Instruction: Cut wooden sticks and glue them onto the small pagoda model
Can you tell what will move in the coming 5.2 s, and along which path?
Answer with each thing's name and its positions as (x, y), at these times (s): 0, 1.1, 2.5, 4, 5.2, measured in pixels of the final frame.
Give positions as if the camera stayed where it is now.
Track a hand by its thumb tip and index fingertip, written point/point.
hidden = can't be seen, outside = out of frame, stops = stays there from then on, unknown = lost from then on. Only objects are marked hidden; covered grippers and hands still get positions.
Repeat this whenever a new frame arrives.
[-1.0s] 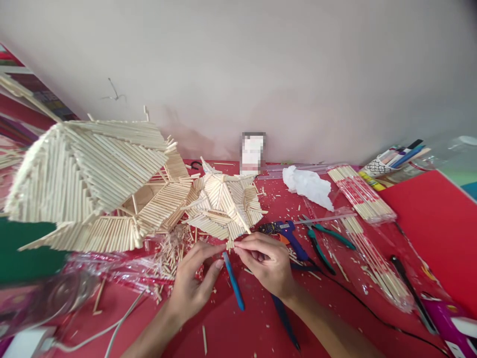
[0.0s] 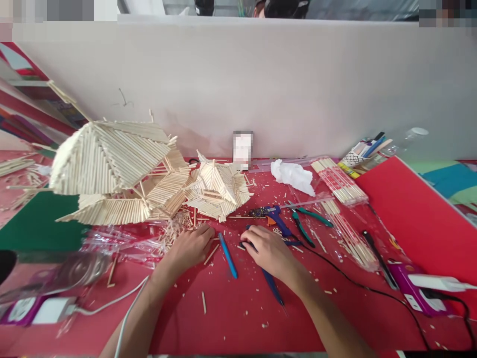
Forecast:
dark blue cutting pliers: (268, 277) (268, 277) (287, 250) (252, 232) (249, 235)
short wooden stick: (211, 255) (237, 248) (219, 239) (219, 224) (218, 223)
left hand: (208, 241)/(211, 239) (233, 246)/(237, 247) (218, 245)/(219, 233) (221, 227)/(221, 217) (218, 225)/(219, 215)
right hand: (245, 242)/(243, 244) (258, 231)/(259, 235) (279, 254)/(269, 235) (255, 245)/(246, 238) (226, 258)/(217, 250)

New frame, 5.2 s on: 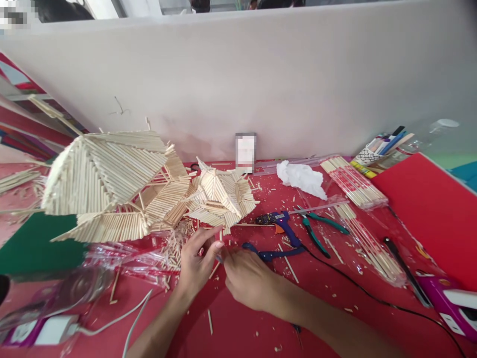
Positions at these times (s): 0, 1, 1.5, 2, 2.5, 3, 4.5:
light blue marker pen: hidden hidden (267, 246) (272, 229) (251, 228) (253, 227) (280, 235)
left hand: (221, 239)/(223, 227) (223, 240)/(225, 228) (223, 240)/(224, 227) (224, 241)/(225, 228) (225, 241)/(225, 228) (224, 240)/(224, 228) (238, 266)/(243, 255)
right hand: (231, 273)/(222, 262) (244, 245)/(250, 229) (267, 250)/(258, 253) (258, 243)/(249, 237) (242, 233)/(239, 229) (243, 232)/(239, 230) (272, 237)/(263, 234)

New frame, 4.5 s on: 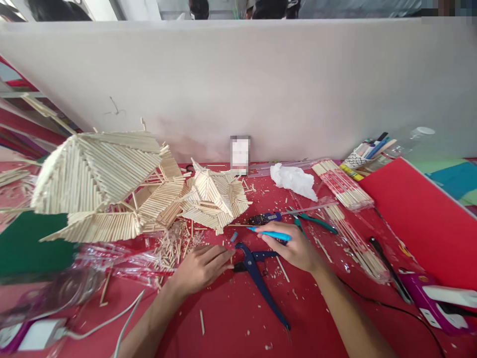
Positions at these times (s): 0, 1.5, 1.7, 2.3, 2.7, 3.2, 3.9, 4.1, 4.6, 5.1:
light blue marker pen: (271, 235) (252, 235) (251, 234) (243, 236) (235, 236) (244, 237) stops
left hand: (230, 266)/(235, 255) (233, 253)/(234, 245) (233, 252)/(234, 244) (232, 251)/(232, 245) (228, 250)/(229, 245) (226, 248)/(229, 239) (223, 249)/(230, 240) (223, 248)/(229, 240) (225, 251)/(231, 242) (228, 253)/(232, 241)
right hand: (263, 236)/(255, 234) (253, 237)/(249, 235) (249, 235)/(247, 235) (239, 239)/(233, 243) (232, 240)/(227, 245) (240, 243)/(239, 243) (277, 229)/(279, 228) (279, 232)/(285, 235) (284, 225)/(294, 234) (249, 284)/(256, 251)

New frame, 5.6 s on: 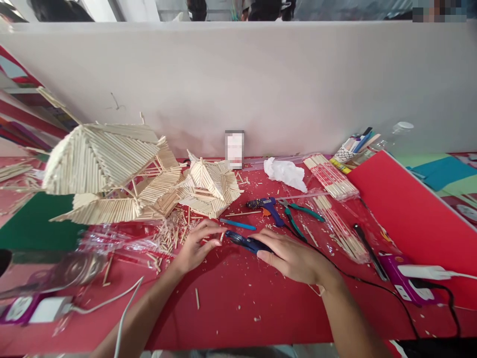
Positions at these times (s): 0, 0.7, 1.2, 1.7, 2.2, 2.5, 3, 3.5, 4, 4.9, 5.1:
dark blue cutting pliers: (255, 245) (245, 243) (244, 242) (242, 242) (234, 242) (232, 244) (232, 244) (233, 242) (234, 238) (243, 250) (243, 250)
left hand: (220, 242)/(227, 230) (221, 243)/(228, 230) (222, 242)/(228, 231) (222, 242)/(228, 232) (221, 245)/(229, 235) (218, 244)/(228, 237) (220, 245)/(228, 240) unknown
right hand: (257, 252)/(248, 241) (243, 246)/(242, 248) (243, 246)/(239, 247) (240, 247)/(237, 244) (239, 243)/(246, 249) (237, 244)/(247, 252) (238, 244)/(249, 252) (238, 243)/(251, 248) (235, 240)/(247, 240) (252, 227)/(260, 222) (269, 208)/(278, 208)

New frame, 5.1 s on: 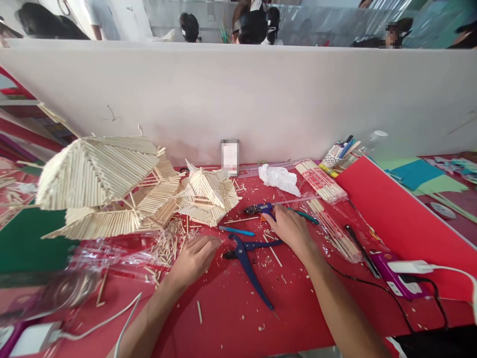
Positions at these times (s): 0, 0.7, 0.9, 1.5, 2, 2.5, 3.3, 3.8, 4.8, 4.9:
blue hot glue gun: (264, 209) (273, 218) (268, 221) (252, 215) (251, 215) (251, 215) (257, 215) (271, 210) (254, 206) (254, 206)
right hand: (266, 213)/(275, 213) (273, 223)/(272, 218) (263, 230)/(260, 225) (247, 219)/(252, 228) (246, 218)/(255, 227) (245, 218)/(257, 227) (259, 220)/(257, 234) (267, 219)/(267, 220) (234, 236)/(229, 235) (225, 246)/(219, 246)

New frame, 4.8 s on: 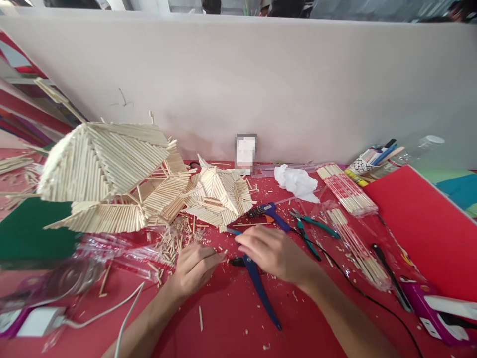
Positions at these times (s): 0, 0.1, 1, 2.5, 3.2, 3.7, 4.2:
short wooden stick: (225, 253) (225, 256) (227, 257) (230, 231) stops
right hand: (245, 245)/(240, 243) (234, 256)/(228, 255) (236, 263)/(227, 260) (233, 230)/(229, 232) (231, 231)/(227, 229) stops

